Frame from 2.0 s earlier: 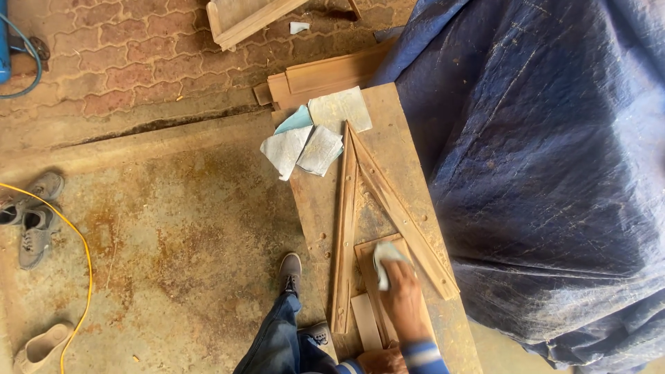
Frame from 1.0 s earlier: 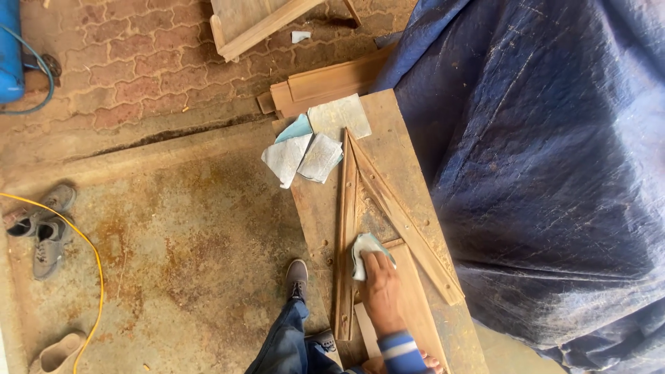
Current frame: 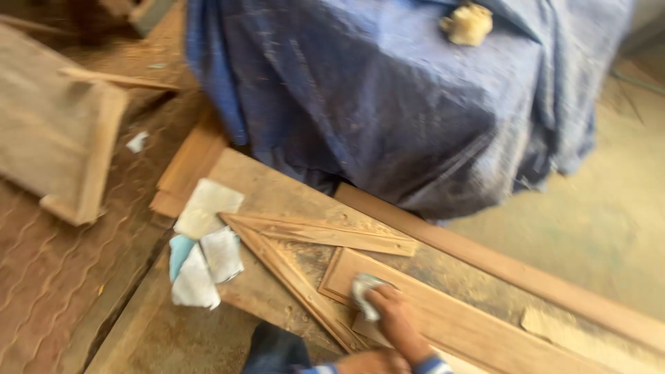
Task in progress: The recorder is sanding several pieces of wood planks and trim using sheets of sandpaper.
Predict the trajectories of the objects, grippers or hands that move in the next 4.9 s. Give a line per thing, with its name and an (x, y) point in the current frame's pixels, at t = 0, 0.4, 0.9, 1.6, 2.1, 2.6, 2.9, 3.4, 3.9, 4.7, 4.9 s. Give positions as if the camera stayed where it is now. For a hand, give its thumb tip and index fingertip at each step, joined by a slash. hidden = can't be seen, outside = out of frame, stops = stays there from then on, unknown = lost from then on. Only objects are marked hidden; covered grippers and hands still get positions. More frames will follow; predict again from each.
folded white and blue sandpaper: (367, 294) (399, 305) (390, 314) (422, 325) (437, 309) (440, 293) (394, 274) (436, 301) (483, 337) (483, 347) (477, 347)
worn brown sandpaper piece: hidden (303, 266) (318, 266) (319, 264) (319, 264) (318, 263) (318, 264) (319, 262) (356, 254) (435, 302) (360, 265)
left hand: outside (294, 283)/(315, 268) (302, 276)/(328, 263) (305, 275)/(328, 262) (305, 272)/(327, 260) (302, 275)/(326, 260) (302, 273)/(326, 259) (306, 273)/(329, 258) (363, 270)/(373, 260) (429, 305)/(438, 291) (364, 271)/(377, 262)
right hand: (375, 313)/(365, 295) (391, 310)/(397, 300) (384, 319)/(390, 310) (403, 322)/(411, 318) (420, 307)/(432, 300) (418, 287)/(431, 279) (388, 282)/(396, 267) (423, 304)/(432, 292) (469, 341)/(475, 328) (465, 355)/(478, 341) (459, 357)/(473, 341)

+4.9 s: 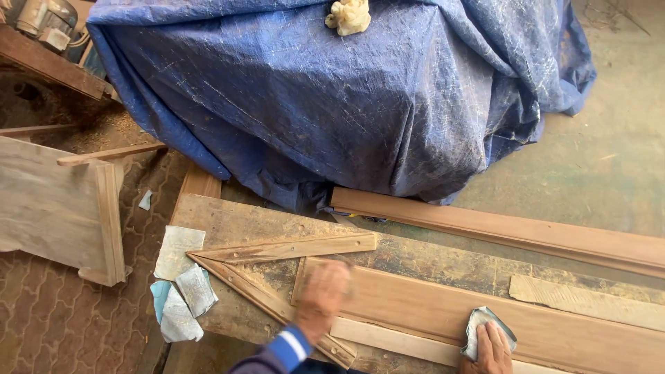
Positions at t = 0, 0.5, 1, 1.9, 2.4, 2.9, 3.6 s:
folded white and blue sandpaper: (488, 331) (487, 329) (487, 329) (429, 320) (453, 306) (469, 301) (350, 289)
worn brown sandpaper piece: (334, 280) (376, 292) (409, 313) (298, 292) stops
left hand: (340, 284)/(349, 273) (388, 302)/(391, 284) (404, 318)/(416, 304) (291, 311)/(304, 286) (290, 308)/(304, 285) stops
right hand: (472, 345)/(482, 326) (474, 345)/(481, 324) (472, 345)/(480, 324) (406, 320)/(415, 309) (424, 298)/(438, 291) (439, 287)/(449, 284) (347, 298)/(350, 278)

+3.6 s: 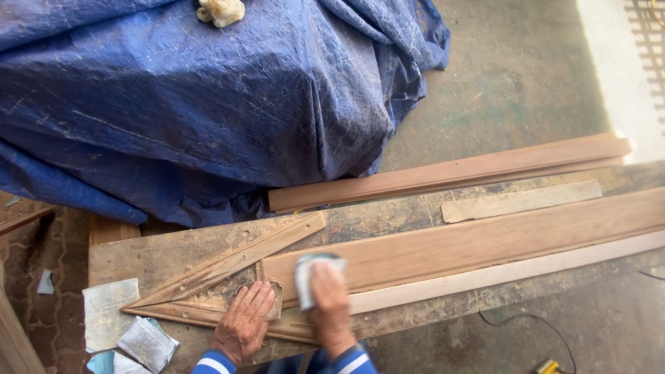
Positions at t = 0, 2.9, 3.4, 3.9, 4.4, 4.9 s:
folded white and blue sandpaper: (318, 277) hidden (512, 239) (520, 242) (457, 250) (461, 268)
worn brown sandpaper piece: (266, 299) (349, 277) (343, 280) (360, 262) (310, 267) (308, 266)
left hand: (263, 321)/(270, 291) (358, 286)/(360, 268) (356, 284)/(359, 266) (374, 272)/(375, 250) (314, 288)/(322, 261) (312, 287)/(320, 260)

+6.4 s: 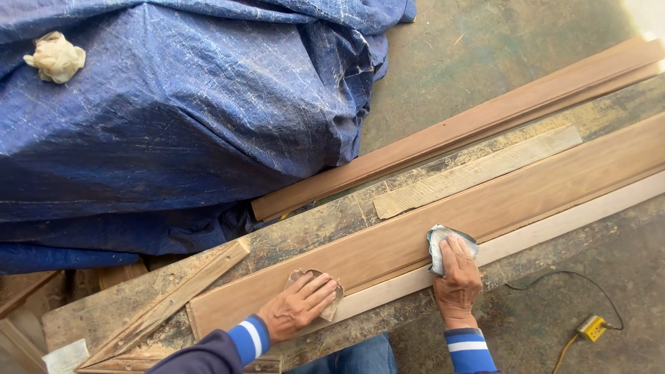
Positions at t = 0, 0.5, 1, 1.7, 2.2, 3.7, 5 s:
folded white and blue sandpaper: (450, 247) (451, 248) (451, 246) (332, 268) (388, 232) (454, 233) (455, 234)
worn brown sandpaper piece: (319, 293) (327, 293) (268, 301) (245, 306) (243, 306) (338, 269) (334, 272)
left hand: (321, 306)/(340, 287) (322, 306)/(347, 286) (276, 315)/(286, 295) (244, 326)/(253, 303) (243, 326)/(253, 302) (336, 281)/(346, 264) (341, 289)/(343, 265)
right hand: (442, 254)/(442, 240) (443, 256)/(442, 240) (435, 255)/(436, 242) (335, 273)/(333, 258) (377, 237)/(382, 226) (450, 240)/(447, 229) (451, 243)/(448, 230)

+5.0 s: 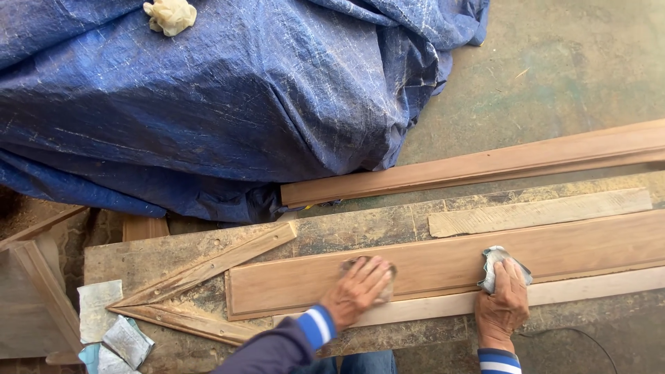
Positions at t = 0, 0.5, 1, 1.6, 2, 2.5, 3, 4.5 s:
folded white and blue sandpaper: (503, 268) (505, 268) (507, 267) (466, 268) (417, 292) (398, 279) (624, 251) (610, 248)
worn brown sandpaper piece: (373, 277) (324, 279) (264, 281) (257, 282) (257, 283) (258, 281) (458, 267) (458, 278)
left hand: (377, 296)/(384, 273) (345, 293)/(339, 266) (295, 288)/(285, 268) (278, 294)/(265, 268) (279, 295)/(267, 269) (286, 291)/(272, 268) (476, 279)/(471, 257) (476, 281)/(463, 268)
right hand: (497, 276)/(497, 263) (499, 277)/(497, 262) (495, 278)/(495, 268) (434, 275)/(440, 260) (412, 297)/(410, 284) (404, 290)/(395, 274) (621, 272)/(615, 249) (600, 264)/(603, 243)

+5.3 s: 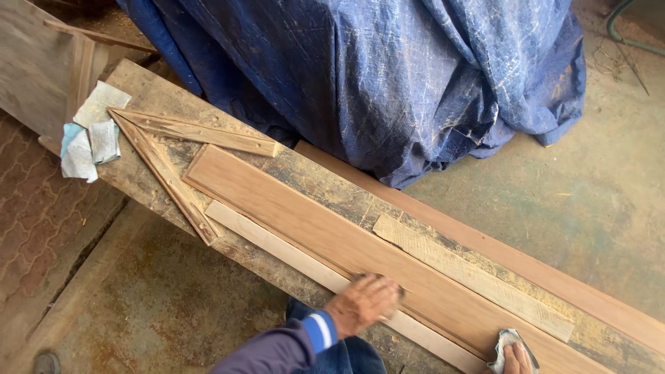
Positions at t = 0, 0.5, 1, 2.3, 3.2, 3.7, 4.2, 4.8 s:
folded white and blue sandpaper: hidden hidden hidden (413, 265) (362, 246) (411, 295) (511, 343) outside
worn brown sandpaper piece: (381, 295) (401, 301) (298, 232) (305, 206) (306, 206) (304, 206) (334, 236) (509, 355)
left hand: (384, 312)/(392, 292) (405, 317)/(407, 306) (307, 252)/(313, 233) (295, 226)/(316, 211) (298, 225)/(316, 211) (296, 225)/(314, 211) (328, 257)/(344, 242) outside/(523, 356)

